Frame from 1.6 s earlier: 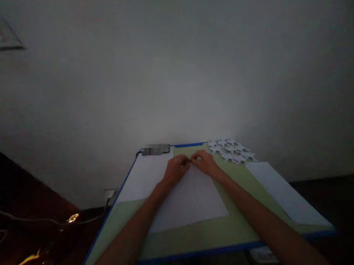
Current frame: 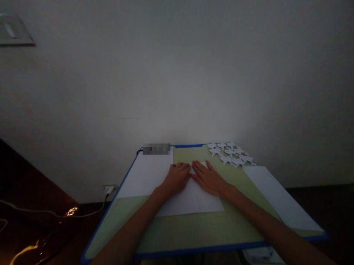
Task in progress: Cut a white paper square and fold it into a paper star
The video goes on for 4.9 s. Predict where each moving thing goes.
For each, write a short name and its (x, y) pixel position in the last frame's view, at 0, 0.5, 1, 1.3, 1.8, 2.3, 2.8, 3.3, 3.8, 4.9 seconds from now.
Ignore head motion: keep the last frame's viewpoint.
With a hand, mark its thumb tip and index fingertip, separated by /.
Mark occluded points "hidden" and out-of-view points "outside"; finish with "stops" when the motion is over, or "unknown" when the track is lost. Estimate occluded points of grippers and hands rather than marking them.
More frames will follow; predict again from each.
left hand: (190, 174)/(192, 169) (191, 180)/(193, 168) (191, 182)/(192, 169) (193, 182)/(193, 167) (193, 183)/(192, 167) (194, 182)/(192, 168) (194, 182)/(193, 167) (195, 182)/(192, 166) (186, 169)/(188, 166) (190, 168)/(188, 164)

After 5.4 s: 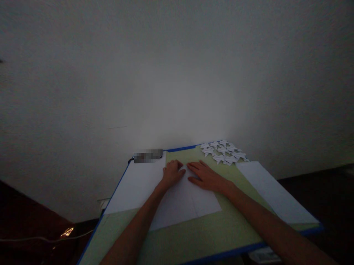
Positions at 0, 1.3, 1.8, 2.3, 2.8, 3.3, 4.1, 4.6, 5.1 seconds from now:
folded white paper sheet: (186, 197) (190, 202) (190, 201) (190, 203) (191, 200) stops
left hand: (183, 170)/(182, 167) (187, 168)/(188, 170) (187, 168)/(188, 169) (187, 169)/(189, 170) (188, 166)/(189, 168) (188, 166)/(189, 169) (185, 167)/(188, 164) (185, 177)/(190, 172) (185, 180)/(190, 174)
right hand: (189, 179)/(186, 166) (191, 167)/(191, 168) (192, 166)/(191, 168) (191, 167)/(192, 169) (192, 166)/(191, 164) (191, 166)/(192, 168) (192, 166)/(191, 167) (197, 181)/(193, 171) (197, 186)/(191, 171)

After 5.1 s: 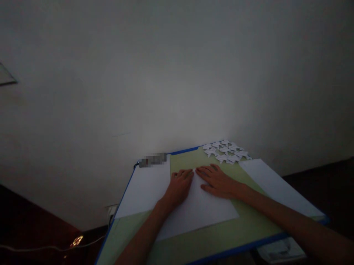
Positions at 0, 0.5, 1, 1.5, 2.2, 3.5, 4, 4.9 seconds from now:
left hand: (189, 181)/(194, 175) (195, 186)/(197, 174) (197, 188)/(197, 173) unknown

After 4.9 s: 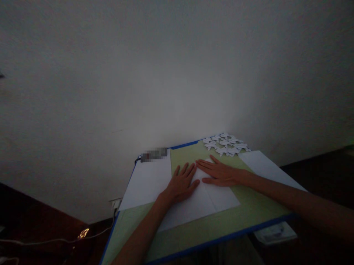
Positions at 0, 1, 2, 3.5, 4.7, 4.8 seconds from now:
folded white paper sheet: (199, 191) (199, 191) (201, 190) (192, 192) (197, 200) (197, 199)
left hand: (199, 180)/(197, 166) (201, 182)/(198, 166) (201, 182)/(198, 167) (194, 174)/(187, 162) (186, 168)/(184, 160) (187, 169)/(186, 164)
right hand: (203, 182)/(194, 165) (206, 182)/(195, 164) (205, 181)/(196, 164) (202, 176)/(197, 160) (190, 162)/(189, 162) (191, 164)/(189, 162)

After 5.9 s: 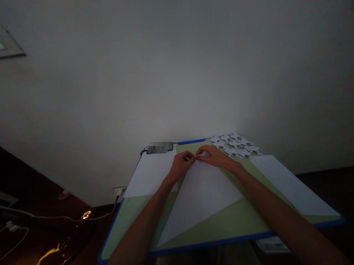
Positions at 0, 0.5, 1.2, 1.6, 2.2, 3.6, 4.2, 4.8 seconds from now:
folded white paper sheet: (200, 192) (199, 192) (198, 191) (199, 191) (199, 191) (206, 187) stops
left hand: (195, 159)/(195, 160) (194, 156)/(195, 159) (194, 155)/(194, 158) (193, 155)/(194, 158) (193, 156)/(194, 158) (198, 174)/(204, 164) (205, 175)/(205, 163) (207, 175)/(205, 162)
right hand: (197, 157)/(196, 157) (195, 156)/(196, 156) (194, 155)/(196, 155) (195, 155)/(195, 155) (196, 156)/(194, 153) (207, 176)/(203, 161) (210, 182)/(202, 162) (210, 181)/(204, 162)

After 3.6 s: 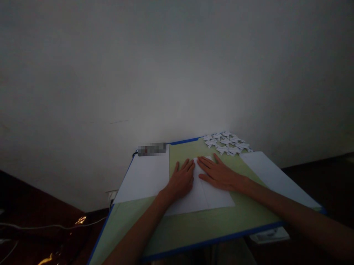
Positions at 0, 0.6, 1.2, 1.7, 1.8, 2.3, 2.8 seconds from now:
left hand: (191, 175)/(196, 165) (197, 176)/(197, 163) (199, 176)/(197, 163) (198, 176)/(196, 163) (198, 175)/(196, 163) (199, 176)/(196, 162) (191, 168)/(191, 162)
right hand: (199, 177)/(195, 162) (202, 183)/(194, 163) (202, 181)/(196, 162) (201, 180)/(197, 162) (203, 179)/(198, 162) (210, 167)/(203, 154) (208, 189)/(200, 173)

